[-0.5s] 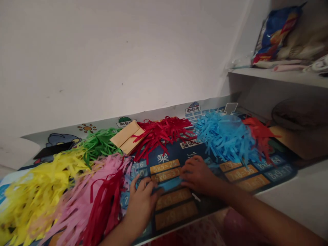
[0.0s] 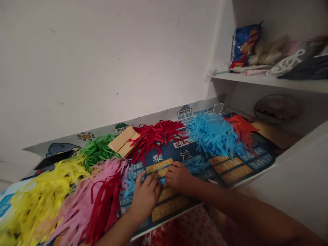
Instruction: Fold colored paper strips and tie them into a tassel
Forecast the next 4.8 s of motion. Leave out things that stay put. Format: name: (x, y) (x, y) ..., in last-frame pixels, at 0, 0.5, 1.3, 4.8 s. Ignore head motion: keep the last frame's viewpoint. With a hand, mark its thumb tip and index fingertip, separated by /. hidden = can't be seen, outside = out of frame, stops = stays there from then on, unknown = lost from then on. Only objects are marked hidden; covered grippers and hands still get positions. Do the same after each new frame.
blue fringed paper bundle: (162, 182) (167, 183) (167, 181) (167, 219)
left hand: (159, 186)/(161, 187) (157, 189)/(156, 191) (161, 188)/(166, 185) (162, 222)/(166, 221)
right hand: (168, 181)/(171, 181) (178, 178)/(179, 178) (174, 179)/(177, 181) (189, 142)/(188, 143)

